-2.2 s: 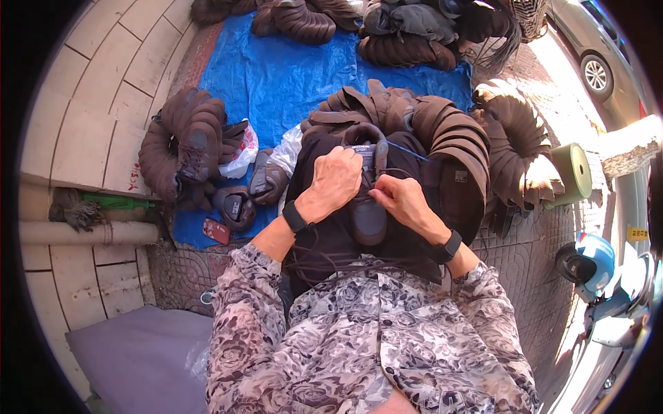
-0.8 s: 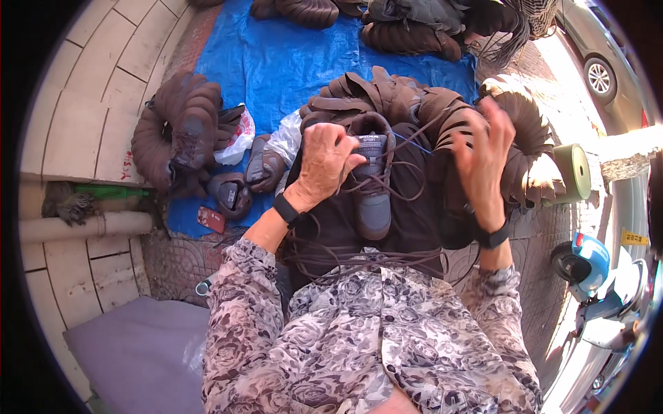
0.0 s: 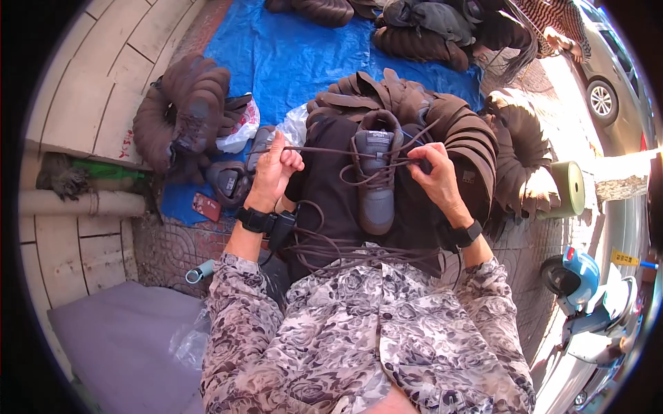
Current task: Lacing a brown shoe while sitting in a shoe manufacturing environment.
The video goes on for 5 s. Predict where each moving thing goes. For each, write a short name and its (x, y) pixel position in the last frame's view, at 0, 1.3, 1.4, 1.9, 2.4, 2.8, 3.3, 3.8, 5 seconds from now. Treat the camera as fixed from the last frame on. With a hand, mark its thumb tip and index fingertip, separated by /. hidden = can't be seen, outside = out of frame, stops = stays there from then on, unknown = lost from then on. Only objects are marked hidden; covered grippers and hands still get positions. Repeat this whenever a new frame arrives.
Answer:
left hand: (275, 130)/(278, 158) (312, 153)/(311, 154) (324, 152)/(323, 148) (359, 159)/(357, 156) (360, 155)/(350, 156) (331, 158)/(324, 167) (363, 177)/(366, 170) (363, 187)/(358, 182) (349, 139)/(345, 123)
right hand: (413, 165)/(412, 152) (431, 143)/(434, 141) (454, 141)/(457, 139) (389, 166)/(391, 161) (391, 194)/(395, 181) (398, 176)/(398, 164) (406, 156)/(408, 151) (397, 168)/(400, 162) (404, 145)/(401, 143)

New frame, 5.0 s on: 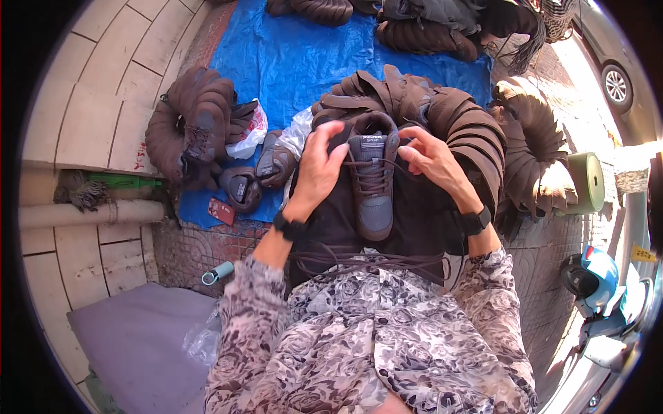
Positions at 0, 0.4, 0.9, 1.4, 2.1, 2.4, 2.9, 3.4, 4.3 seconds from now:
left hand: (344, 144)/(339, 127) (353, 153)/(350, 144) (346, 148)/(332, 145) (358, 172)/(349, 177) (350, 162)/(352, 155) (358, 165)/(359, 156) (359, 163)/(356, 157) (345, 149)/(337, 140) (249, 211)/(250, 208)
right hand: (401, 147)/(400, 144) (389, 168)/(396, 156) (392, 148)/(391, 151) (382, 162)/(385, 166) (393, 161)/(401, 160) (386, 164)/(396, 171) (386, 154)/(388, 148) (390, 149)/(395, 154) (533, 189)/(531, 184)

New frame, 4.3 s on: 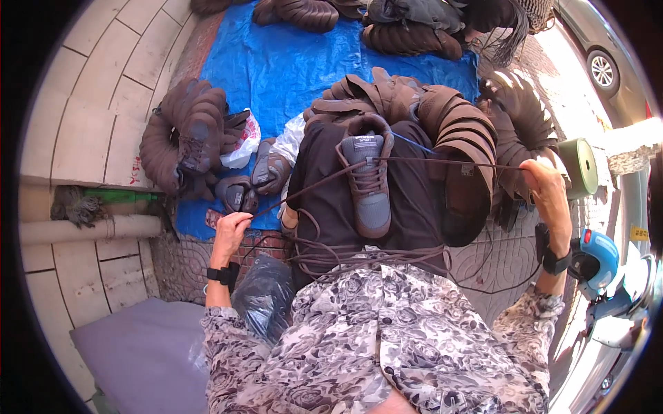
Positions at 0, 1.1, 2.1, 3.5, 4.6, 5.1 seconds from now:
brown shoelace: (367, 171) (367, 170) (344, 176) (356, 179) (373, 170) (378, 173)
left hand: (248, 219)/(249, 217) (289, 128)/(278, 104) (292, 204)/(295, 200) (348, 164)/(351, 166) (362, 164)/(361, 164) (383, 151)/(382, 146)
right hand: (525, 176)/(522, 171) (397, 157)/(395, 153) (354, 177)/(347, 161) (362, 172)/(359, 151) (461, 117)/(462, 105) (398, 153)/(394, 147)

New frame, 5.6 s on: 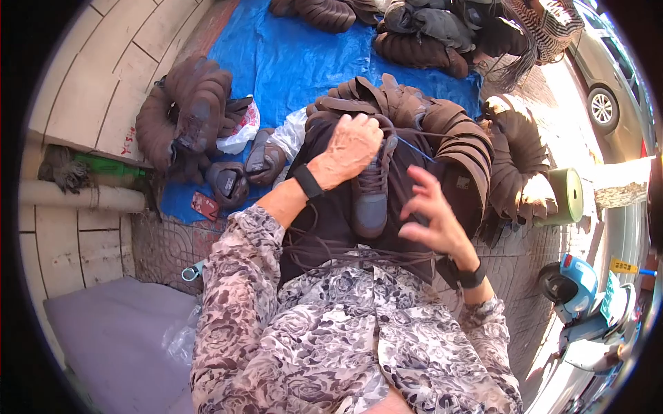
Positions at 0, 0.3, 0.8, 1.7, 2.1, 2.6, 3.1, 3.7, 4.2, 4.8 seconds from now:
brown shoelace: (373, 174) (372, 165) (370, 164) (374, 167) (370, 169) (372, 168) (372, 163) (388, 123) (397, 124) (397, 144)
left hand: (375, 142)/(374, 139) (320, 134)/(321, 132) (235, 108)/(232, 111) (360, 165)/(361, 157) (356, 166)/(354, 165) (344, 154)/(345, 150) (345, 122)/(345, 128) (394, 67)/(371, 39) (403, 71)/(397, 32) (359, 146)/(372, 133)
right hand: (402, 230)/(408, 217) (418, 168)/(421, 171) (399, 161)/(396, 148) (395, 130)/(388, 115) (393, 127)/(392, 122) (416, 122)/(420, 121) (434, 94)/(416, 94) (427, 53)/(414, 53) (410, 61)/(406, 60) (490, 80)/(485, 77)

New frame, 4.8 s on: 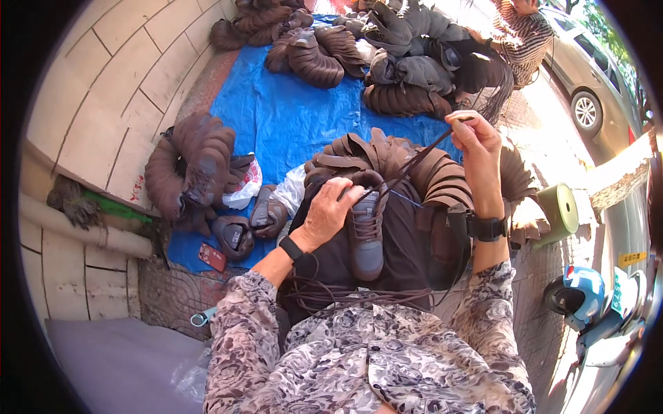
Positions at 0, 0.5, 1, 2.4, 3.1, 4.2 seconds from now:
brown shoelace: (381, 195) (382, 170) (361, 216) (361, 211) (367, 210) (365, 215)
left hand: (350, 199)/(360, 187) (379, 175)/(382, 172) (371, 180)/(377, 180) (356, 189)/(357, 184) (369, 194)/(369, 190) (329, 171)/(331, 164)
right hand: (456, 124)/(451, 123) (425, 114)/(423, 117) (380, 229)/(377, 223) (367, 188)/(366, 182) (374, 185)/(371, 189) (419, 177)/(417, 171)

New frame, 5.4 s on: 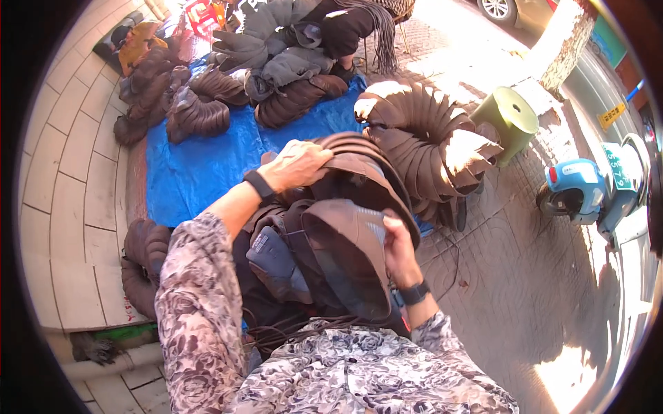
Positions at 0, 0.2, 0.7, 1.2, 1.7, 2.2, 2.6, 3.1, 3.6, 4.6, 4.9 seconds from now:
brown and grey shoe upper: (350, 257) (375, 241) (371, 243) (356, 253) (356, 253) (356, 253) (356, 253) (356, 253) (356, 253) (356, 253) (331, 190)
stack of laced brown shoe uppers: (363, 166) (356, 163) (352, 168) (333, 170) (333, 170) (333, 170) (333, 170) (333, 170) (333, 170) (333, 170) (339, 156)
stack of unlaced brown shoe uppers: (268, 181) (268, 181) (268, 181) (280, 208) (301, 219) (292, 218) (288, 209) (293, 214) (300, 228) (303, 225) (306, 229)
left hand: (322, 173)/(322, 162) (333, 183)/(337, 171) (293, 195)/(288, 186) (295, 235)/(279, 215) (278, 249)/(296, 247) (258, 242)/(255, 234) (258, 211)/(266, 207) (245, 217)/(259, 211) (237, 238)/(260, 230) (272, 186)/(262, 166) (286, 215)/(278, 187)
right hand: (382, 216)/(379, 214) (390, 200)/(386, 199) (371, 221)/(373, 208) (298, 262)/(302, 249) (303, 240)/(318, 221) (291, 233)/(302, 220) (304, 229)/(301, 230) (308, 223)/(289, 225) (310, 223)/(307, 234) (315, 229)/(320, 219) (318, 177)/(318, 177)

